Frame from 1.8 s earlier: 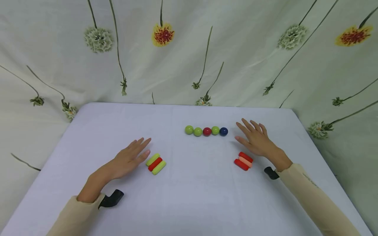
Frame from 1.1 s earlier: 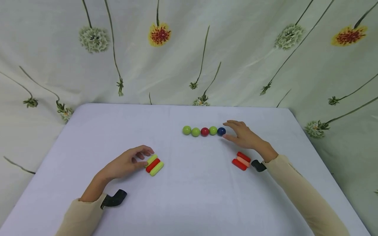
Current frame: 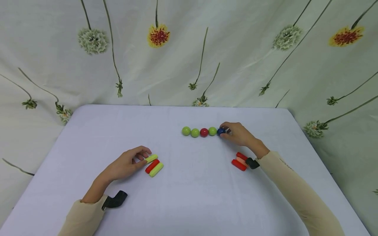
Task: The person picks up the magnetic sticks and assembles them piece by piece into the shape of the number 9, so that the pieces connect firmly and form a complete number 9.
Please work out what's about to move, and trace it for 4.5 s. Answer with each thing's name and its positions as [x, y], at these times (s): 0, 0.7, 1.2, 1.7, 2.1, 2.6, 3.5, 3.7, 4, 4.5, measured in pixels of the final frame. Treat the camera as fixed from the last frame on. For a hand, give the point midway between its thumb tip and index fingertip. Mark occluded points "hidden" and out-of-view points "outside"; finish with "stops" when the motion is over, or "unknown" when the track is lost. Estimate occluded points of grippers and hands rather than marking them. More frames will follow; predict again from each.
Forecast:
blue ball: [221, 132] [225, 135] [223, 143] [219, 153] [218, 153] stops
yellow-green stick: [151, 159] [152, 158] [152, 158] [152, 158] [152, 158] [152, 158] [166, 150] [178, 147] [189, 148] [202, 153]
left hand: [142, 158] [143, 159] [142, 159] [142, 159] [141, 159] [142, 159] [156, 151] [168, 149] [180, 148] [193, 153]
right hand: [213, 132] [216, 136] [214, 144] [209, 155] stops

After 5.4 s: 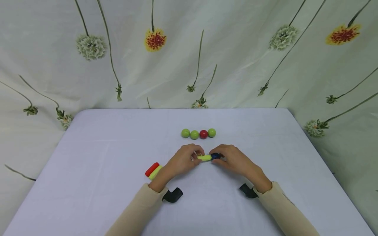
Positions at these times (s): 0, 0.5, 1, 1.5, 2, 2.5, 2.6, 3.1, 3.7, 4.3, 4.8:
green ball: [185, 133] [185, 133] [185, 133] [185, 133] [183, 136] [183, 140] [183, 143] [187, 151] [189, 154] stops
left hand: [195, 158] [187, 143] [179, 132] [179, 132] [179, 135] [179, 140] [179, 142] [183, 151] [186, 155] stops

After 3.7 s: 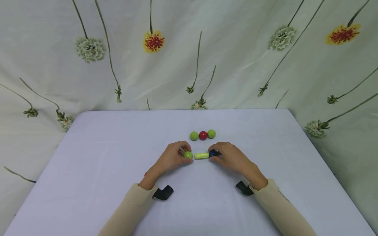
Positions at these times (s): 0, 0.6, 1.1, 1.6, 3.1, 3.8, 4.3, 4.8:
red stick: [153, 169] [153, 169] [153, 169] hidden [152, 169] [151, 165] [154, 160] [165, 162]
left hand: [185, 156] [185, 157] [185, 155] [170, 154] [149, 165] [147, 162] [149, 156] [161, 155]

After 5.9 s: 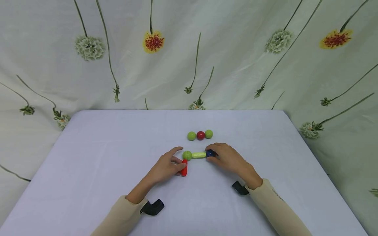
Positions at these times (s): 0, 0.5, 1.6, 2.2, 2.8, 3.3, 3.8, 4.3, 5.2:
green ball: [209, 134] [209, 134] [209, 134] [209, 133] [209, 134] [212, 134] [214, 136] [208, 147] [197, 173]
right hand: [199, 155] [198, 155] [204, 135] [201, 134] [201, 134] [203, 134] [204, 137] [197, 148] [187, 173]

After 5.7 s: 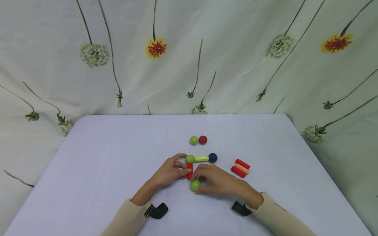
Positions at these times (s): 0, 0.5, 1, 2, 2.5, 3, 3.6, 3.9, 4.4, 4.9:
red stick: [238, 172] [238, 172] [238, 172] [238, 172] [238, 172] [238, 172] [235, 169] [235, 168] [227, 175] [223, 177]
left hand: [183, 163] [183, 163] [184, 163] [184, 162] [183, 161] [186, 165] [187, 170] stops
right hand: [186, 186] [186, 185] [186, 184] [193, 173] [213, 166] [226, 168] [226, 170] [225, 170] [216, 176] [210, 178]

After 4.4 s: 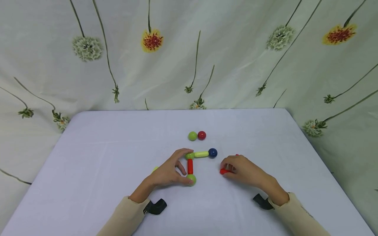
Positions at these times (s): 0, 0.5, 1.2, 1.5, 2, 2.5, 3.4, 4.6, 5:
red stick: [226, 172] [221, 174] [209, 175] [207, 177] [204, 179] stops
left hand: [186, 166] [186, 166] [186, 166] [186, 166] [186, 166] [186, 167] [188, 182] stops
right hand: [215, 172] [208, 174] [195, 176] [193, 179] [192, 179] [196, 180] [196, 177] [194, 136] [194, 136]

